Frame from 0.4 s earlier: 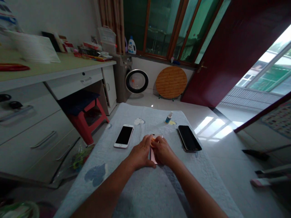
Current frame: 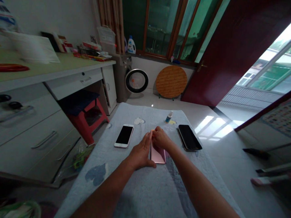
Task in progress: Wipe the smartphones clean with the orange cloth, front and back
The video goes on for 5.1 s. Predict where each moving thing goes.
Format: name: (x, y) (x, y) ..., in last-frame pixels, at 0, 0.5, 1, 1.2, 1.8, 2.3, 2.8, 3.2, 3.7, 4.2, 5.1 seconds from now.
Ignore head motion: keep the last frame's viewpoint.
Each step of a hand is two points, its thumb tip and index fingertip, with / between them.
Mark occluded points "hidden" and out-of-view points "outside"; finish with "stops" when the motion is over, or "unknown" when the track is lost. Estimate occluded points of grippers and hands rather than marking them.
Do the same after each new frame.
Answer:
orange cloth: (153, 137) (152, 145) (151, 155) (153, 144) (149, 134) (151, 132) (161, 133) (164, 142) (168, 164) (163, 153) (151, 163)
left hand: (154, 167)/(151, 132) (155, 166)/(151, 131) (154, 165)/(151, 132) (154, 166)/(151, 132) (156, 166)/(156, 144) (156, 167)/(156, 144) (156, 167)/(155, 144) (156, 167)/(156, 144) (156, 167)/(156, 144) (153, 153)/(156, 144) (152, 153)/(156, 145)
right hand: (153, 136)/(151, 137) (151, 140)/(148, 139) (154, 163)/(151, 166) (154, 148)/(152, 148) (152, 138)/(149, 139) (153, 135)/(150, 135) (162, 134)/(160, 134) (166, 144)/(164, 146) (169, 167)/(166, 170) (165, 161)/(161, 159) (153, 161)/(150, 163)

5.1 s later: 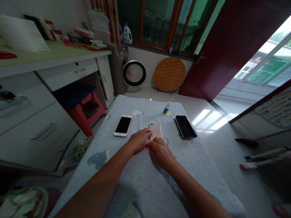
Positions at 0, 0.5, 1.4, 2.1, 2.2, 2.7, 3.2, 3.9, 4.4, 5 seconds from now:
orange cloth: (149, 149) (157, 126) (151, 140) (158, 127) (158, 132) (157, 136) (157, 122) (163, 146) (168, 131) (169, 130)
left hand: (150, 141)/(154, 134) (153, 149)/(153, 133) (152, 150)/(149, 121) (153, 151)/(153, 131) (153, 151)/(152, 131) (153, 150)/(153, 131) (152, 151)/(153, 131) (153, 150)/(153, 131) (153, 151)/(153, 131) (153, 153)/(152, 129)
right hand: (151, 147)/(148, 149) (157, 126)/(156, 129) (153, 147)/(150, 148) (158, 130)/(155, 130) (158, 136)/(155, 136) (158, 142)/(155, 142) (157, 124)/(155, 126) (165, 152)/(161, 155) (169, 134)/(168, 135) (168, 133)/(166, 132)

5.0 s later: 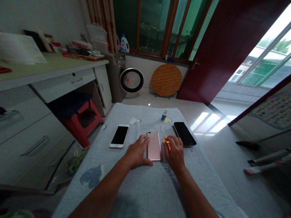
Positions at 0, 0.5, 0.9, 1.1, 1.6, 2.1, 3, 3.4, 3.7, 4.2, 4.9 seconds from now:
orange cloth: (166, 142) (173, 145) stops
rose-gold smartphone with white front: (154, 146) (154, 145) (155, 139) (155, 138) (152, 141) (153, 144) (154, 143) (155, 141) (183, 130) (185, 133) (184, 132)
left hand: (151, 165)/(150, 138) (152, 163)/(153, 142) (154, 157)/(156, 142) (155, 155)/(157, 139) (149, 139)/(150, 134) (147, 139)/(149, 135) (141, 135)/(144, 131) (141, 135)/(145, 131) (142, 136)/(145, 132) (142, 136)/(145, 132) (134, 130)/(134, 124)
right hand: (166, 143)/(164, 141) (158, 149)/(157, 147) (158, 148)/(156, 138) (159, 148)/(156, 138) (153, 152)/(150, 145) (149, 156)/(151, 144) (155, 152)/(159, 137) (157, 152)/(161, 135) (180, 138)/(190, 129) (183, 138)/(192, 131) (182, 136)/(194, 129)

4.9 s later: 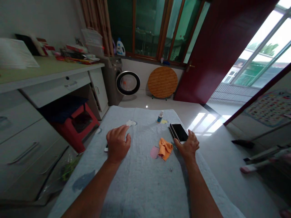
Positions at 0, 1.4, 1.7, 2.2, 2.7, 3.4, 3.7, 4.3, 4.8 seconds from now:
orange cloth: (165, 149) (160, 145) (160, 145) (158, 143) (156, 144) (152, 142) (147, 148) (151, 145) (143, 152)
white smartphone: (114, 139) (138, 141) (142, 145) (144, 150) (148, 146) stops
left hand: (128, 133)/(129, 127) (139, 145)/(136, 133) (144, 150)/(141, 138) (142, 170)/(145, 142) (151, 161)/(146, 139) (146, 161)/(146, 141) (147, 161)/(146, 141) (147, 160)/(146, 141) (148, 158)/(147, 141)
right hand: (177, 137)/(189, 130) (161, 149)/(160, 142) (161, 148)/(158, 144) (160, 146)/(157, 141) (158, 145)/(155, 143) (154, 147)/(149, 144) (150, 153)/(145, 152) (156, 149)/(149, 147) (148, 157)/(142, 157)

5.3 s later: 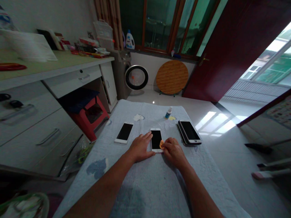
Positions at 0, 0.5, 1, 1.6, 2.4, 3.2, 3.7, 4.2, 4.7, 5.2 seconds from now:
orange cloth: (162, 145) (158, 141) (159, 128) (160, 128) (151, 136) (160, 131) (153, 141) (154, 127) (153, 127) (159, 127)
left hand: (154, 154)/(154, 136) (154, 154)/(154, 136) (154, 154)/(154, 136) (154, 154)/(153, 135) (153, 154)/(150, 128) (153, 153)/(155, 137) (153, 154)/(152, 134) (153, 153)/(154, 136) stops
right hand: (165, 148)/(160, 148) (161, 145)/(155, 144) (158, 129)/(156, 130) (161, 129)/(158, 129) (153, 139)/(149, 141) (161, 132)/(158, 133) (156, 143)/(153, 146) (155, 129)/(152, 130) (155, 129)/(151, 129) (160, 129)/(158, 130)

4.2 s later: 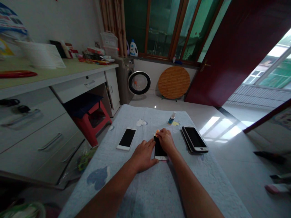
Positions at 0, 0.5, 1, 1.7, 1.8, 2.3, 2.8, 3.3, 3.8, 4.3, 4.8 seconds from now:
orange cloth: (158, 133) (157, 133) (163, 133) (160, 133) (162, 133) (153, 134) (165, 137) (156, 135) (155, 155) (161, 139) (153, 135)
left hand: (157, 161)/(158, 143) (158, 161)/(159, 144) (159, 161)/(158, 144) (160, 161)/(158, 143) (160, 161)/(158, 143) (161, 161)/(159, 142) (160, 161)/(157, 142) (160, 161)/(157, 138) (159, 163)/(156, 135) (160, 162)/(156, 138) (161, 163)/(159, 144)
right hand: (158, 135)/(155, 136) (158, 136)/(155, 136) (164, 135)/(161, 136) (162, 135)/(158, 136) (163, 136)/(160, 136) (155, 135)/(152, 135) (167, 137)/(165, 136) (160, 138)/(155, 137) (160, 156)/(156, 160) (164, 139)/(160, 139) (154, 136)/(152, 136)

